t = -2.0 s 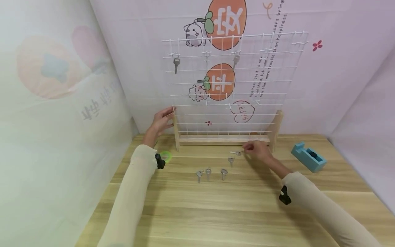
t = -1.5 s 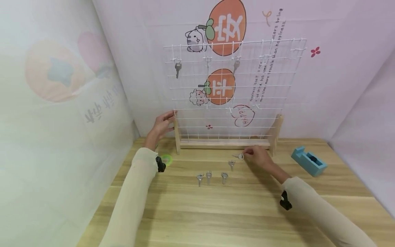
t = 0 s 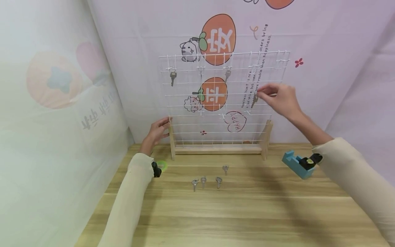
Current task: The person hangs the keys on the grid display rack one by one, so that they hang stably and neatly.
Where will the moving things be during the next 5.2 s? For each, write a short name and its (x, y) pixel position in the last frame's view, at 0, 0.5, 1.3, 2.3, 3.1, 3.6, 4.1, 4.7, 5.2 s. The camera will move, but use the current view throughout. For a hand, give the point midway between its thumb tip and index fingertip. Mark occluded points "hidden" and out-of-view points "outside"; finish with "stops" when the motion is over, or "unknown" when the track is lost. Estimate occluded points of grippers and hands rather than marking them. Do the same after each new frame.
silver key: (254, 100) (260, 76) (259, 75) (253, 75) stops
silver key: (225, 169) (225, 169) (225, 169) (225, 169) (225, 169) (226, 168) (239, 157) (262, 125) (274, 96)
right hand: (262, 93) (268, 66) (268, 65) (244, 135) (233, 161) (233, 162) (244, 151) (268, 117) (282, 87)

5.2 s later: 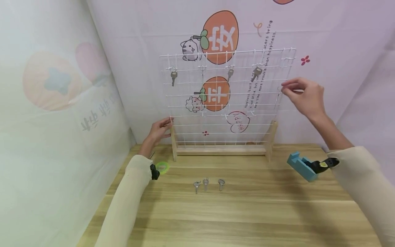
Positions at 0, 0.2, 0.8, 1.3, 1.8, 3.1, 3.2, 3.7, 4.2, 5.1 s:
silver key: (279, 95) (284, 84) (292, 68) (290, 69) (285, 68) stops
silver key: (196, 186) (196, 186) (196, 186) (196, 186) (196, 186) (196, 186) (196, 186) (196, 186) (196, 185) (200, 175)
right hand: (287, 86) (292, 74) (303, 55) (301, 56) (289, 77) (224, 153) (220, 158) (207, 173) (203, 180) (204, 169)

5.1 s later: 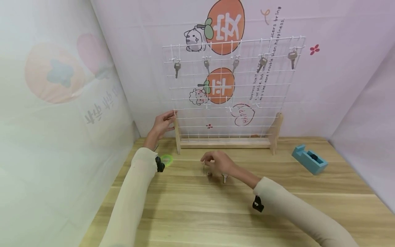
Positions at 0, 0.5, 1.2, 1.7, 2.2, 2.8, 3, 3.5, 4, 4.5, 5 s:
silver key: (204, 168) (206, 145) (207, 116) stops
silver key: (209, 175) (209, 175) (209, 175) (209, 175) (209, 175) (209, 175) (209, 175) (209, 176) (209, 176) (213, 176) (220, 162)
right hand: (208, 162) (210, 139) (212, 110) (212, 109) (214, 119) (216, 148) (217, 158) (215, 170) (213, 172) (217, 169) (224, 157)

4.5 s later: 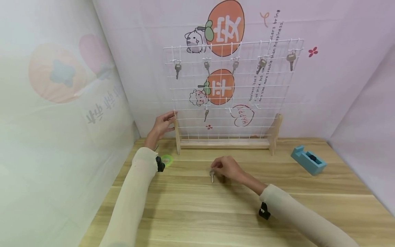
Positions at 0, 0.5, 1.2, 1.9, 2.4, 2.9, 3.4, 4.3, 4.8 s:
silver key: (212, 176) (220, 162) (230, 131) (232, 120) (229, 117) stops
right hand: (217, 169) (224, 157) (235, 125) (236, 113) (237, 112) (238, 128) (236, 154) (230, 175) (230, 175)

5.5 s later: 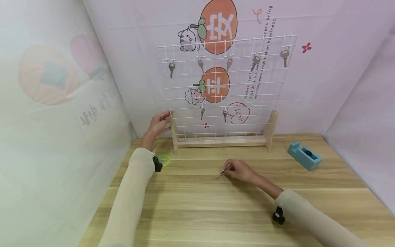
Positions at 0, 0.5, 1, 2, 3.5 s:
silver key: (220, 174) (222, 171) (227, 158) (238, 140) (252, 111)
right hand: (228, 172) (228, 166) (230, 155) (242, 134) (259, 104)

